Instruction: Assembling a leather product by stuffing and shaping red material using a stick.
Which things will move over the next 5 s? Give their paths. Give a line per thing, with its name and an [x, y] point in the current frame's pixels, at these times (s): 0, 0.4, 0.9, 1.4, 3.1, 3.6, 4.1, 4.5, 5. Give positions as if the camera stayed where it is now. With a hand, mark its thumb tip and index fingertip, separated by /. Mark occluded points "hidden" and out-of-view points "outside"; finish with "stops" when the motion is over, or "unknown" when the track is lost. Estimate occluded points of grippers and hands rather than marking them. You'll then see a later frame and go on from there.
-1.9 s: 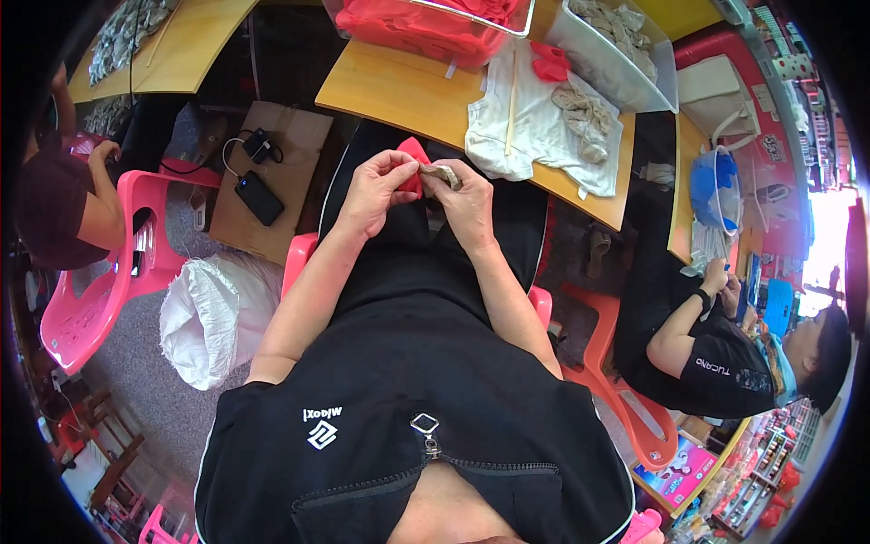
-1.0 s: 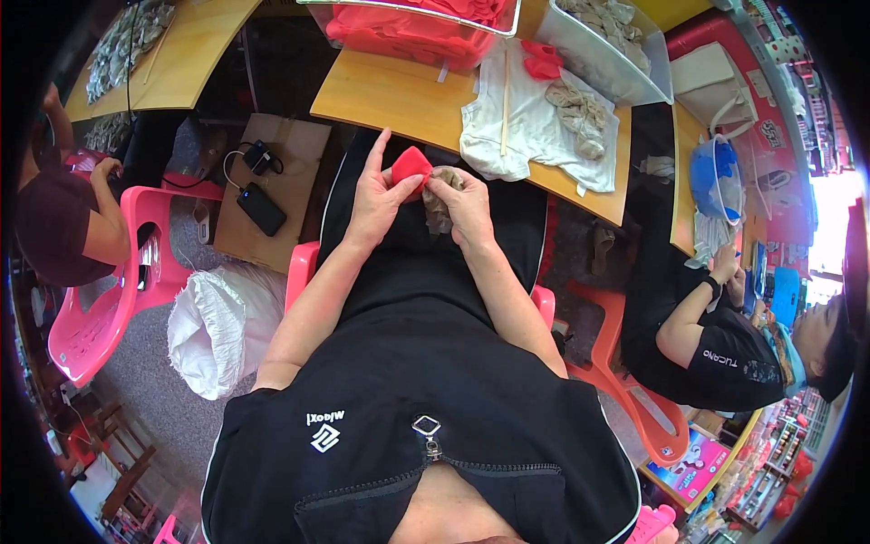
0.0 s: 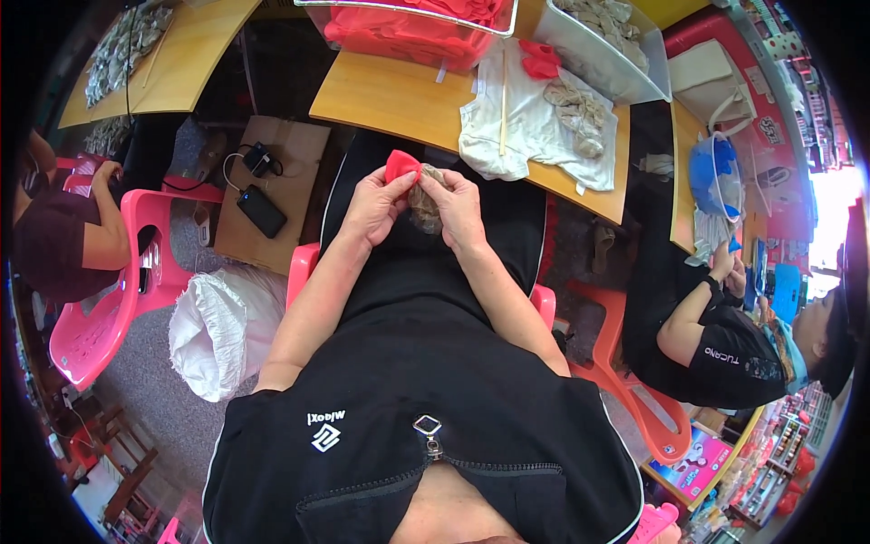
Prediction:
red fabric pouch: [402, 166] [403, 171] [396, 169] [408, 165] [413, 184] [412, 178] [405, 168] [401, 166] [408, 185]
left hand: [410, 172]/[411, 166] [414, 179]/[415, 172] [409, 174]/[416, 166] [407, 170]/[418, 167] [420, 188]/[416, 189] [418, 183]/[414, 183] [404, 173]/[407, 175] [403, 172]/[406, 175] [405, 179]/[406, 170]
right hand: [423, 175]/[420, 170] [423, 175]/[428, 173] [418, 181]/[411, 179] [426, 177]/[426, 170] [423, 185]/[428, 179] [417, 195]/[434, 169] [414, 188]/[426, 172] [413, 187]/[415, 179] [444, 181]/[433, 171]

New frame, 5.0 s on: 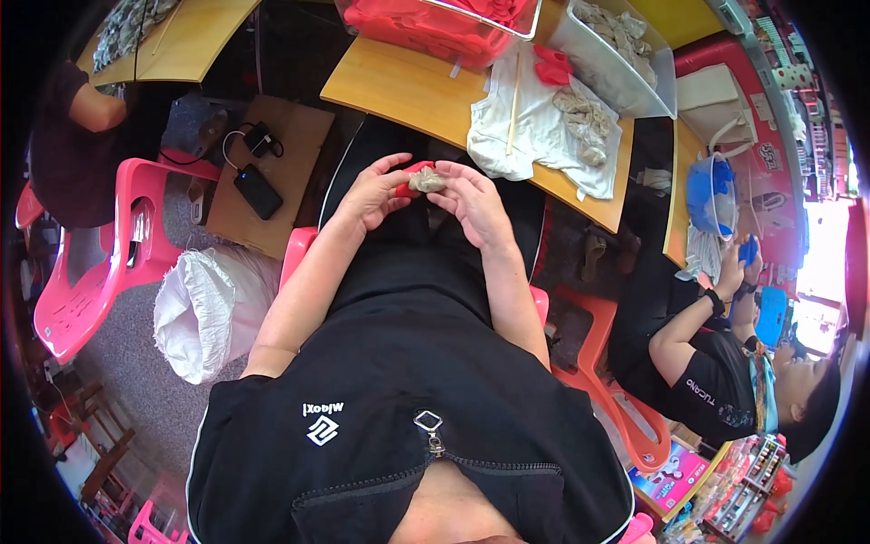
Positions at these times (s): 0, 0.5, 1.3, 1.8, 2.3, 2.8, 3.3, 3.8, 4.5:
red fabric pouch: [412, 177] [426, 192] [421, 181] [414, 180] [417, 182] [413, 182] [415, 181] [413, 170] [414, 183]
beige stuffing cloth: [427, 181] [451, 180] [450, 170] [439, 176] [439, 176] [428, 184] [434, 186] [439, 189] [445, 183]
left hand: [409, 171]/[410, 162] [422, 173]/[433, 178] [417, 155]/[419, 151] [416, 155]/[422, 150] [418, 159]/[425, 155] [418, 163]/[425, 160] stops
right hand: [449, 176]/[438, 165] [440, 192]/[438, 170] [443, 179]/[444, 170] [433, 187]/[435, 175] [434, 182]/[428, 174] [427, 190]/[420, 181] [425, 181]/[424, 175] [436, 177]/[437, 175] [434, 183]/[442, 174]

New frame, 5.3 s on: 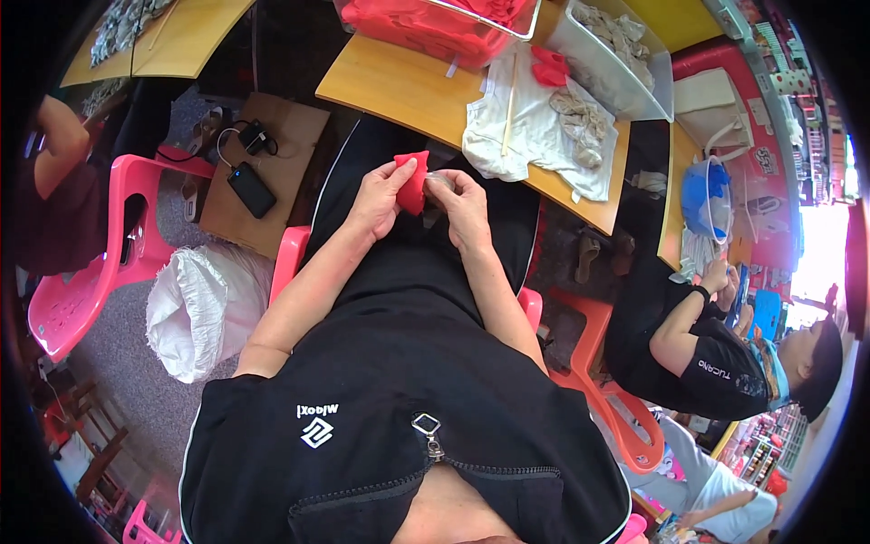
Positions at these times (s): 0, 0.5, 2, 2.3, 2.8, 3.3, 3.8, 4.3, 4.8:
red fabric pouch: [412, 184] [418, 175] [409, 178] [414, 175] [411, 175] [396, 163] [423, 80] [429, 58] [389, 135]
left hand: [409, 159]/[419, 161] [419, 165]/[426, 163] [408, 164]/[417, 157] [415, 162]/[422, 159] [412, 163]/[417, 157] [395, 153]/[406, 150] [375, 148]/[403, 151] [389, 152]/[413, 158] [382, 134]/[389, 123]
right hand: [430, 181]/[432, 174] [428, 179]/[433, 174] [425, 180]/[428, 170] [424, 179]/[424, 169] [430, 174]/[431, 169] [401, 184]/[406, 166] [444, 97]/[434, 80] [454, 77]/[449, 64] [412, 148]/[406, 131]

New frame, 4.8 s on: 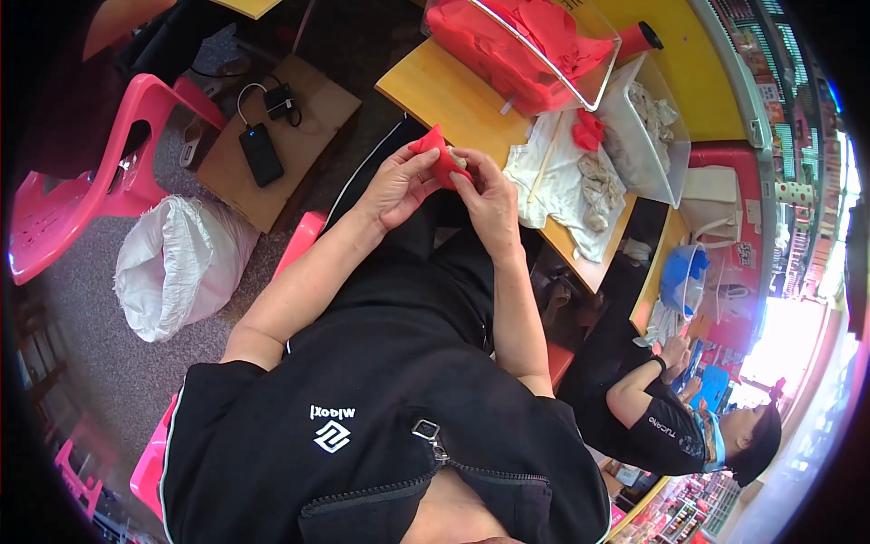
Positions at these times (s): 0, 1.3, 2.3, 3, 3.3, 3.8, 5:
red fabric pouch: [438, 154] [484, 121] [487, 135] [453, 154] [446, 159] [457, 160] [448, 197]
left hand: [433, 150]/[439, 141] [439, 171]/[446, 166] [408, 132]/[438, 140] [425, 144]/[444, 139] [430, 148]/[447, 142] [431, 149]/[447, 142] [447, 176]/[452, 180]
right hand: [456, 174]/[455, 156] [491, 141]/[496, 126] [494, 146]/[502, 136] [460, 171]/[471, 152] [460, 175]/[468, 167] [472, 178]/[473, 173] [466, 191]/[474, 174]

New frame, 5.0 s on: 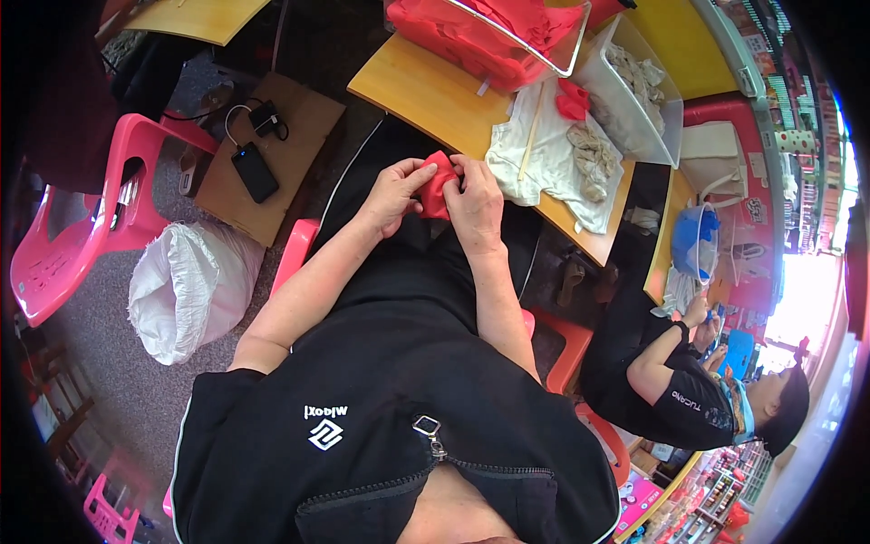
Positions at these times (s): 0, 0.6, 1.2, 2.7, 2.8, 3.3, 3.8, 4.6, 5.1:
red fabric pouch: [435, 185] [436, 187] [427, 160] [425, 194] [426, 194] [429, 188] [434, 166] [463, 108] [417, 150]
left hand: [432, 164]/[437, 167] [433, 164]/[436, 170] [415, 149]/[420, 153] [427, 170]/[427, 178] [428, 169]/[430, 176] [428, 166]/[428, 169] [423, 154]/[424, 148] [400, 145]/[413, 151] [417, 149]/[415, 124]
right hand: [453, 177]/[458, 159] [457, 179]/[456, 158] [427, 182]/[438, 176] [440, 212]/[439, 205] [436, 212]/[434, 209] [433, 201]/[435, 203] [443, 173]/[445, 163] [471, 103]/[474, 101] [441, 133]/[438, 129]

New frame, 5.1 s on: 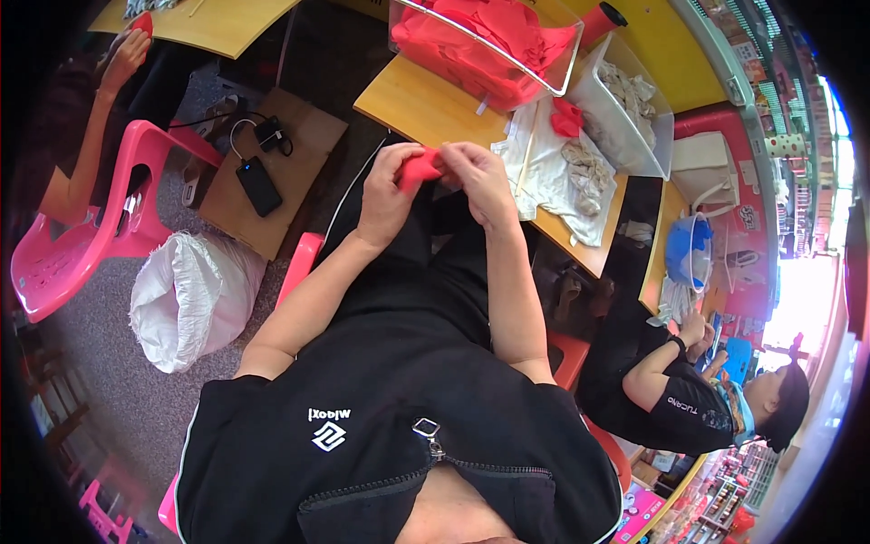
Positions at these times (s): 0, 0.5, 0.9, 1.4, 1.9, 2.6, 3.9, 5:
red fabric pouch: [420, 167] [416, 149] [465, 129] [442, 166] [469, 131] [441, 171] [422, 184] [454, 244]
left hand: [420, 166]/[419, 143] [417, 155]/[435, 155] [406, 153]/[428, 173] [417, 162]/[422, 156] [394, 147]/[415, 150] [417, 163]/[423, 158] [413, 163]/[426, 171] [451, 223]/[457, 218]
right hand: [443, 151]/[440, 147] [435, 167]/[439, 158] [470, 133]/[477, 123] [439, 177]/[439, 161] [476, 141]/[480, 134] [441, 170]/[443, 163] [453, 168]/[448, 145] [460, 250]/[470, 244]

